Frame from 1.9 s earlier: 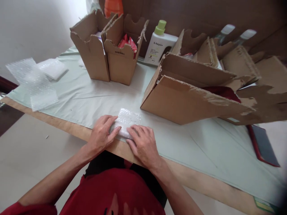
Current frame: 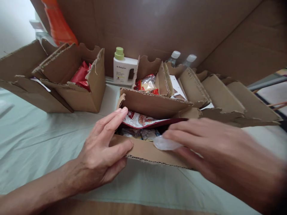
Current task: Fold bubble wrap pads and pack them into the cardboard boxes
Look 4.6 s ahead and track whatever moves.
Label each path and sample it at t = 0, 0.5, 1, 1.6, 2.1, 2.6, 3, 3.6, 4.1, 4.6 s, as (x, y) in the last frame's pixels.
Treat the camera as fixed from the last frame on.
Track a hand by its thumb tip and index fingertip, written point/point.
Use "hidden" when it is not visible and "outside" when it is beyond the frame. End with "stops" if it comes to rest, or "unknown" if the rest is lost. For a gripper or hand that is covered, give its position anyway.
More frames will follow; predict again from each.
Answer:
bubble wrap pad: (167, 143) (142, 133) (127, 77) stops
cardboard box with maroon pouch: (157, 128) (160, 127) (154, 126) (141, 158) hidden hidden (96, 155) (78, 134) (105, 103) (112, 84)
left hand: (117, 149)/(134, 147) (120, 148)/(133, 149) (114, 143)/(105, 116) (88, 176)/(92, 152) unknown
right hand: (171, 142)/(166, 139) (149, 134)/(133, 132) (212, 158)/(212, 142) (196, 201)/(181, 177) unknown

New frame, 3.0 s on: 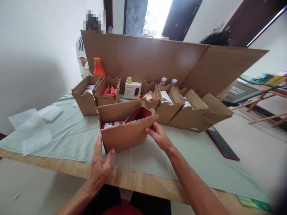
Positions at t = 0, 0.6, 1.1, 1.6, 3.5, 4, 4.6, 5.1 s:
cardboard box with maroon pouch: (126, 127) (116, 118) (126, 106) (128, 96) stops
cardboard box with red snack bags: (108, 91) (108, 91) (108, 91) (108, 91) (157, 117) (153, 117) stops
bubble wrap pad: (30, 130) (30, 130) (30, 130) (30, 130) (30, 130) (31, 126) (54, 141) (140, 167)
left hand: (112, 148)/(101, 132) (120, 152)/(109, 135) (129, 135)/(122, 118) (135, 139)/(136, 129) (127, 137)/(129, 127) (26, 129)/(18, 126) (52, 141)/(52, 136) (136, 167)/(133, 161)
right hand: (145, 127)/(143, 120) (132, 111)/(133, 103) (138, 118)/(135, 117) (138, 119)/(136, 118) (160, 142)/(162, 139) unknown

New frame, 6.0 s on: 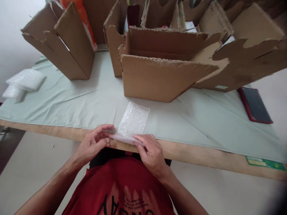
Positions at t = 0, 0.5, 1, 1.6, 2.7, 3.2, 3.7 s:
cardboard box with red snack bags: (161, 67) (161, 67) (161, 67) (161, 67) (161, 67) (161, 67) (163, 75)
bubble wrap pad: (132, 124) (131, 124) (133, 121) (133, 117) (132, 125) (165, 120) (211, 38)
left hand: (112, 139)/(115, 128) (120, 132)/(123, 122) (120, 140)/(124, 131) (124, 125)/(125, 118) (132, 129)/(133, 124) (143, 113)/(149, 92) (137, 83)/(147, 79)
right hand: (137, 142)/(131, 137) (140, 142)/(139, 132) (137, 138)/(131, 135) (137, 132)/(133, 127) (140, 134)/(139, 125) (173, 122)/(170, 120) (209, 35)/(208, 45)

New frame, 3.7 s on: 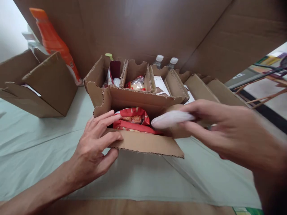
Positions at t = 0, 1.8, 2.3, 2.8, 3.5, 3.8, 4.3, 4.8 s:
cardboard box with red snack bags: (139, 125) hidden hidden (76, 139) (29, 173) (28, 168) (24, 149) (56, 113)
bubble wrap pad: (172, 119) hidden hidden (81, 72) stops

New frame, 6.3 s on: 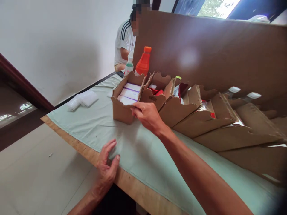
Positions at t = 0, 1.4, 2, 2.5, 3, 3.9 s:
cardboard box with white and purple packs: (128, 99) hidden (227, 166) stops
bubble wrap pad: (110, 94) (110, 94) (113, 103) (179, 184) (178, 192) (181, 197)
left hand: (116, 154)/(116, 143) (128, 111)/(129, 107) (115, 101)/(117, 104) (179, 176)/(180, 182) (183, 192)/(174, 179) (165, 177)/(162, 165)

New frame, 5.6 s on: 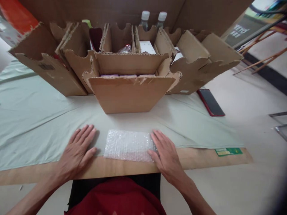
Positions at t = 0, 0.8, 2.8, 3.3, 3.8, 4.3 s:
pale green tablecloth: (112, 119) (120, 122) (108, 129) (110, 129) (113, 131) (121, 132)
left hand: (96, 145)/(98, 128) (81, 150)/(81, 156) unknown
right hand: (149, 148)/(149, 132) (182, 145)/(178, 146) (238, 149)/(230, 150) (242, 153)/(238, 157) (245, 155)/(238, 160) (171, 135)/(167, 129)

